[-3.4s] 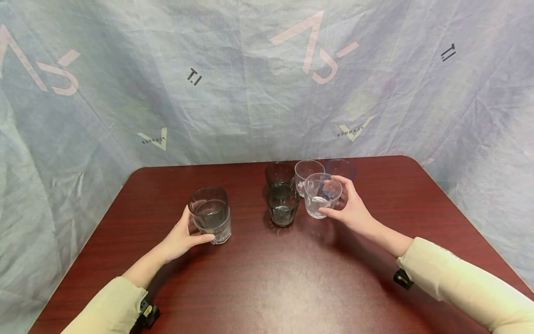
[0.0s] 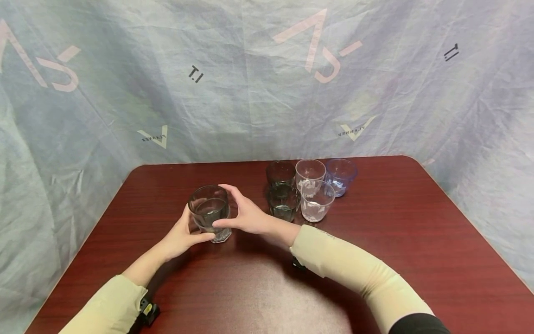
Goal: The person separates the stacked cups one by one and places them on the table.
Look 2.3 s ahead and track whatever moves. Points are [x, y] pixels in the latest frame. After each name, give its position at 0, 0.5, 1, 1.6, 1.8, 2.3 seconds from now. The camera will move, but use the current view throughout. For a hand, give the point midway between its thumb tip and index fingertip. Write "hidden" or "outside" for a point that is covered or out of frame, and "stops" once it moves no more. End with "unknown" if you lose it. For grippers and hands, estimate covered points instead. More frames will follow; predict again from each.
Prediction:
smoky gray plastic cup: [209, 207] [209, 207] [210, 207] [223, 186] [235, 182] [282, 171]
right hand: [217, 205] [215, 206] [214, 205] [231, 184] [244, 180] [288, 170]

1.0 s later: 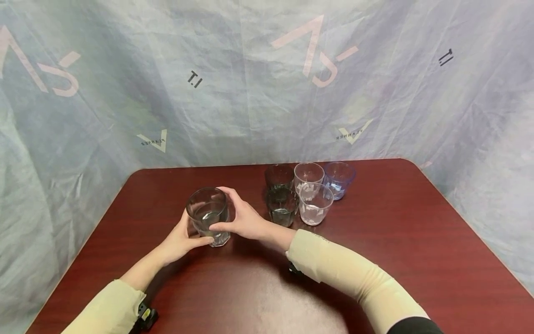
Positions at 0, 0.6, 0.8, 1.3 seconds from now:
smoky gray plastic cup: [209, 211] [222, 189] [234, 185] [280, 174]
right hand: [213, 208] [230, 187] [242, 183] [286, 173]

